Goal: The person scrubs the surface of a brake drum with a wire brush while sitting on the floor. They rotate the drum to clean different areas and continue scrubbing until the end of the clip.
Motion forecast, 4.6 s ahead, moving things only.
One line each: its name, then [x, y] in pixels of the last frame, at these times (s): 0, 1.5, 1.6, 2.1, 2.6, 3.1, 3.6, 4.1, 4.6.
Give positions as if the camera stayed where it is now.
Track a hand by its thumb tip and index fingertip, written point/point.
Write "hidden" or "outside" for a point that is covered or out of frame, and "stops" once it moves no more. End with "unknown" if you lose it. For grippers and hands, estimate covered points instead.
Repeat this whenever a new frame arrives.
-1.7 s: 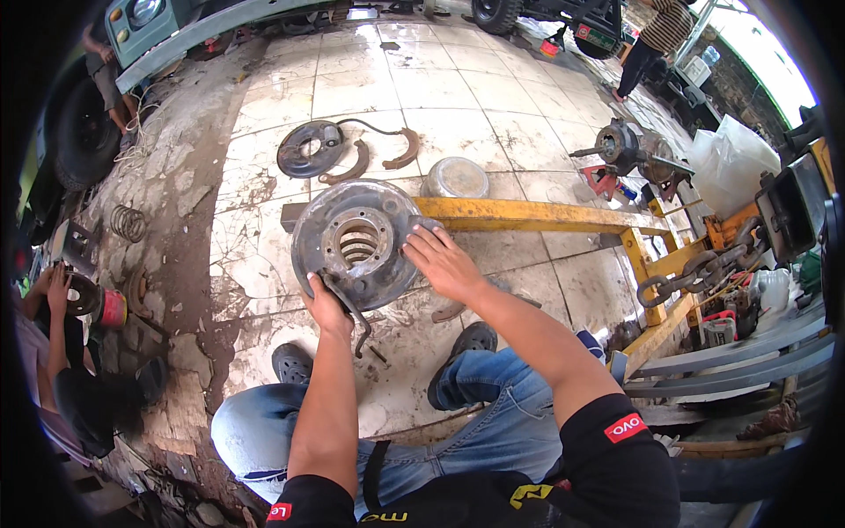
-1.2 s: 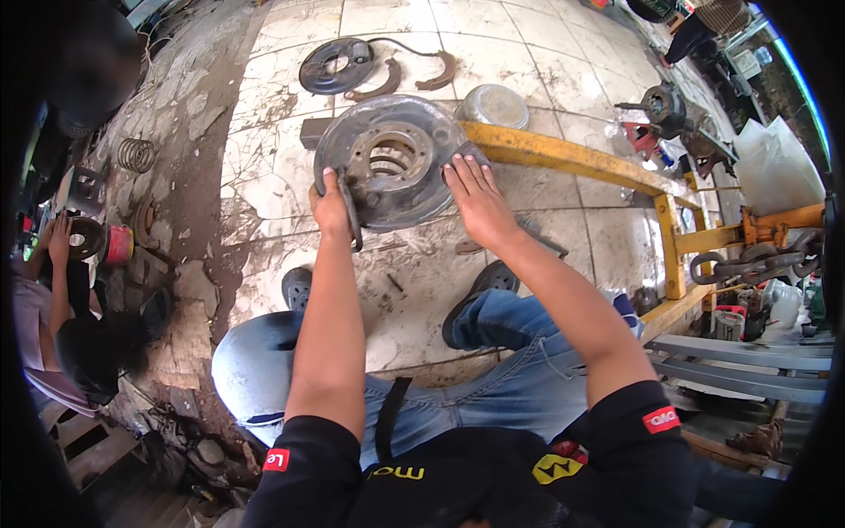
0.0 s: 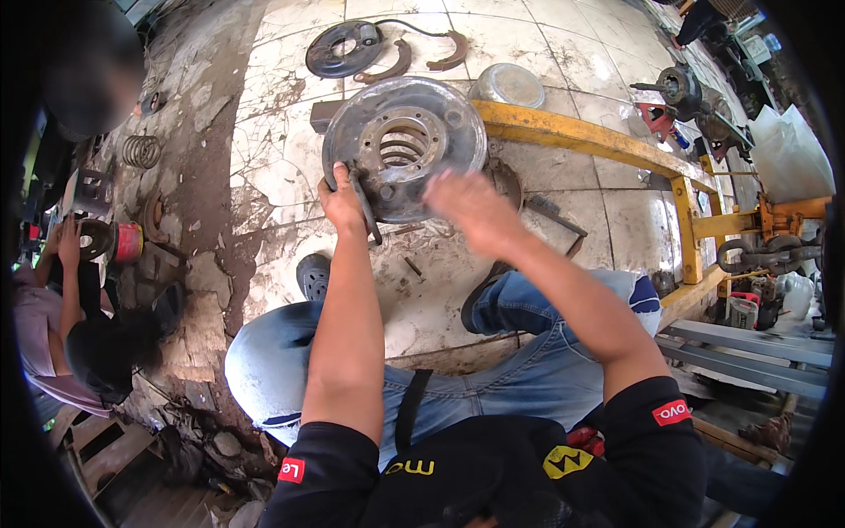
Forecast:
gray-brown sandpaper piece: [445, 193] [486, 162] [438, 207] [478, 171] [440, 202] [490, 147] [452, 175] [468, 175] [456, 180]
right hand: [473, 209]/[428, 188] [483, 209]/[450, 170] [465, 231]/[429, 196] [488, 207]/[456, 168] [467, 230]/[425, 205] [500, 188]/[480, 149] [482, 204]/[446, 167] [482, 206]/[451, 166] [482, 205]/[442, 176]

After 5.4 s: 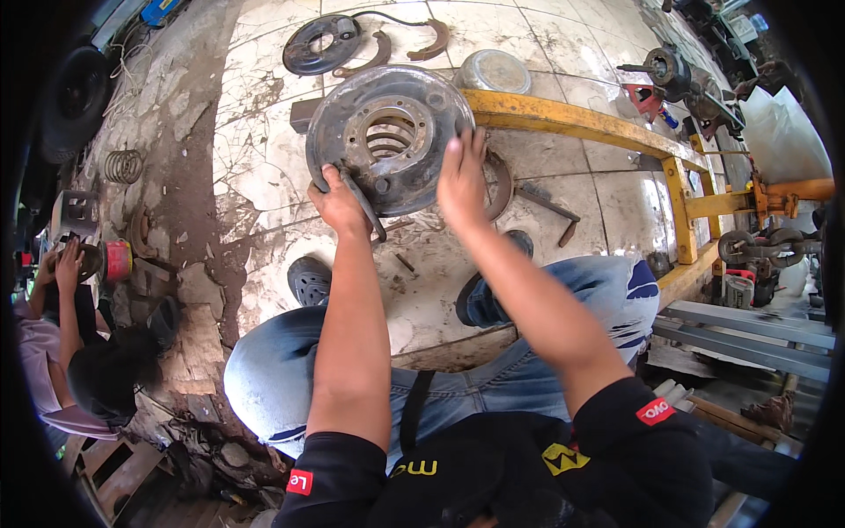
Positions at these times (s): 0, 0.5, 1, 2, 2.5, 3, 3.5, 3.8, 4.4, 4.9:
gray-brown sandpaper piece: [465, 150] [457, 178] [441, 194] [459, 172] [449, 193] [442, 209] [440, 226] [441, 224] [463, 157] [450, 169]
right hand: [453, 142]/[470, 129] [447, 164]/[476, 150] [417, 185]/[464, 169] [429, 193]/[456, 158] [451, 212]/[468, 162] [456, 215]/[457, 189] [442, 220]/[453, 194] [438, 212]/[449, 204] [481, 174]/[450, 154] [479, 193]/[435, 164]

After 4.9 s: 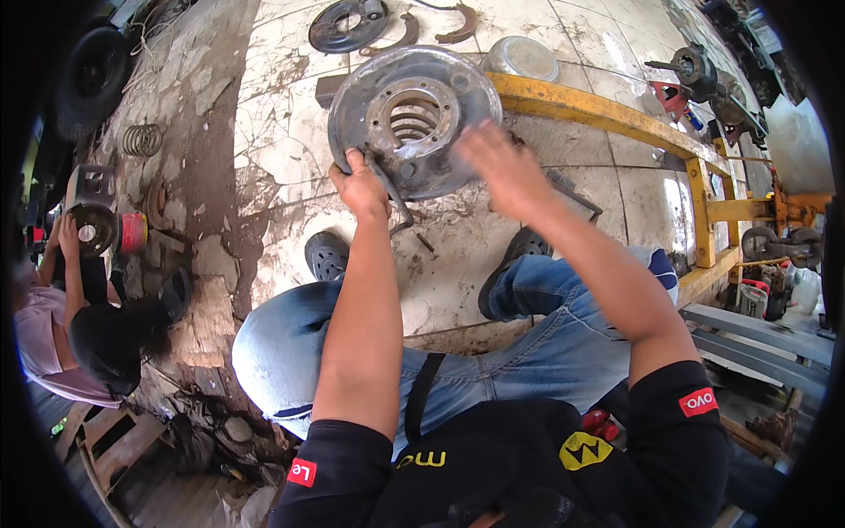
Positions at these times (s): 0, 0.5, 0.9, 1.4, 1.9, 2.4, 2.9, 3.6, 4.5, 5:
gray-brown sandpaper piece: [475, 149] [444, 192] [478, 155] [447, 191] [469, 163] [496, 138] [464, 173] [496, 139] [490, 142] [494, 134]
left hand: [347, 150]/[341, 155] [347, 146]/[343, 156] [351, 147]/[330, 161] [348, 144]/[346, 154] [350, 141]/[346, 153] [361, 139]/[337, 157] [357, 139]/[341, 154] [359, 139]/[349, 153] [353, 144]/[342, 158] [354, 145]/[343, 159]
right hand: [503, 175]/[460, 144] [488, 193]/[443, 166] [497, 173]/[460, 147] [483, 196]/[435, 172] [491, 193]/[441, 161] [503, 172]/[476, 125] [493, 185]/[450, 151] [512, 165]/[477, 128] [503, 170]/[466, 134] [509, 167]/[470, 125]

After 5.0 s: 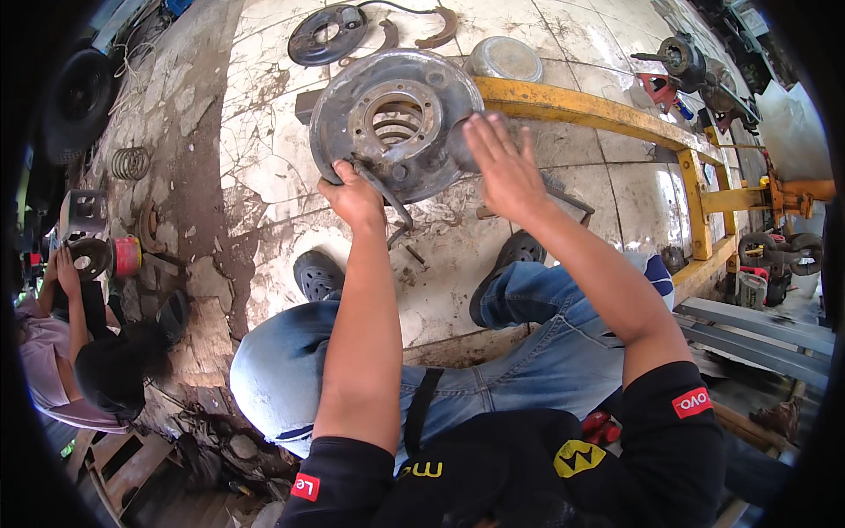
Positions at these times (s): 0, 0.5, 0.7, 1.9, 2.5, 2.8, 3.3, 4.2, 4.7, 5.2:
gray-brown sandpaper piece: [475, 143] [434, 184] [460, 154] [447, 183] [440, 186] [441, 177] [476, 145] [452, 159] [462, 144] [436, 182]
right hand: [493, 175]/[450, 135] [468, 192]/[422, 166] [475, 187]/[434, 153] [474, 199]/[428, 172] [469, 206]/[420, 185] [470, 192]/[424, 166] [491, 175]/[455, 128] [471, 185]/[435, 149] [482, 172]/[446, 139] [466, 197]/[424, 168]

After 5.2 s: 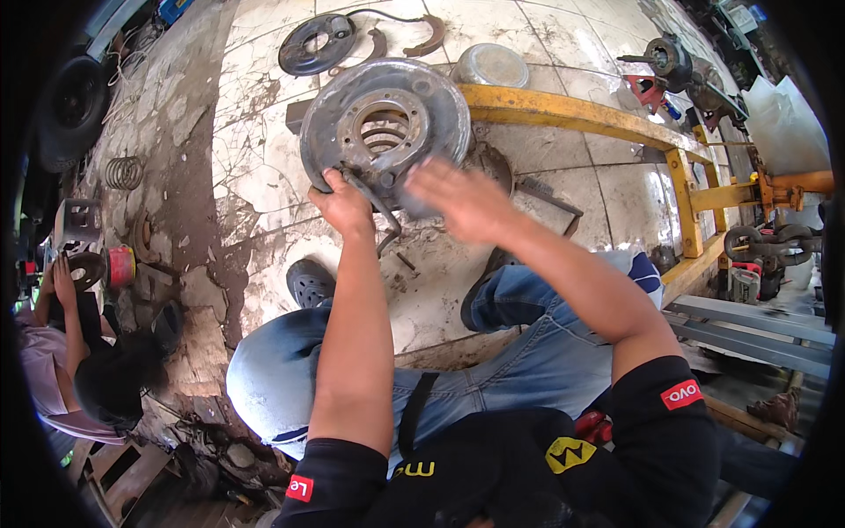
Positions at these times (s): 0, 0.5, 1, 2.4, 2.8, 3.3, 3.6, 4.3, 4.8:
gray-brown sandpaper piece: [426, 189] [429, 184] [467, 148] [489, 144] [472, 142] [478, 145] [480, 155] [472, 155] [468, 166]
left hand: [323, 170]/[316, 183] [329, 164]/[317, 181] [331, 163]/[321, 178] [327, 163]/[320, 176] [329, 161]/[320, 179] [333, 154]/[329, 164] [335, 154]/[329, 161] [334, 155]/[330, 164] [337, 161]/[328, 172]
right hand: [457, 203]/[415, 175] [457, 207]/[415, 177] [486, 174]/[447, 139] [498, 149]/[493, 119] [471, 170]/[460, 131] [491, 177]/[458, 140] [491, 189]/[454, 153] [472, 192]/[447, 152] [462, 204]/[443, 164]

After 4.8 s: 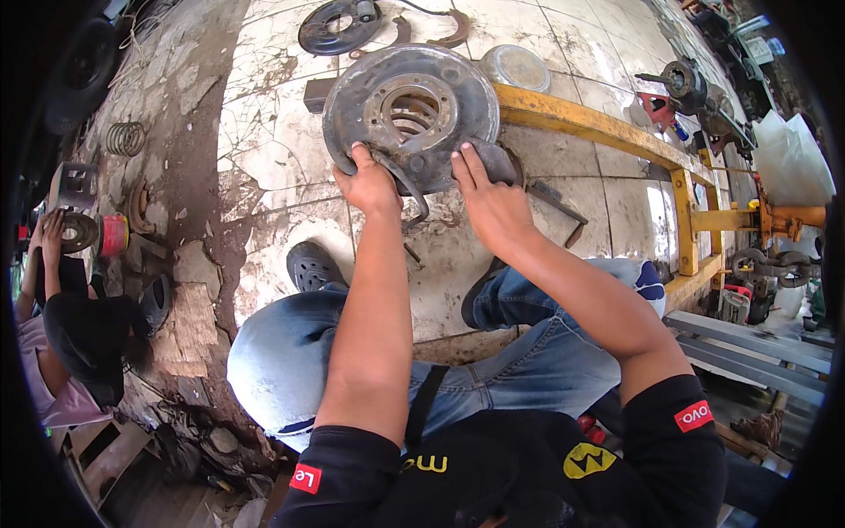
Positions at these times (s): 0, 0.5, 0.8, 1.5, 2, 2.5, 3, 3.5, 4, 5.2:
gray-brown sandpaper piece: [487, 162] [481, 156] [477, 165] [470, 180] [472, 169] [473, 158] [485, 132] [484, 151] [481, 168] [475, 173]
left hand: [353, 144]/[341, 155] [356, 143]/[347, 153] [352, 146]/[339, 159] [349, 146]/[333, 160] [352, 149]/[339, 164] [350, 148]/[339, 158] [349, 145]/[337, 157] [354, 139]/[341, 152] [352, 144]/[339, 156] [355, 155]/[335, 172]
right hand: [478, 199]/[463, 157] [465, 188]/[459, 149] [463, 200]/[458, 160] [451, 205]/[453, 175] [452, 196]/[454, 162] [461, 186]/[459, 149] [498, 173]/[483, 119] [484, 197]/[461, 150] [485, 211]/[463, 165] [479, 207]/[459, 165]

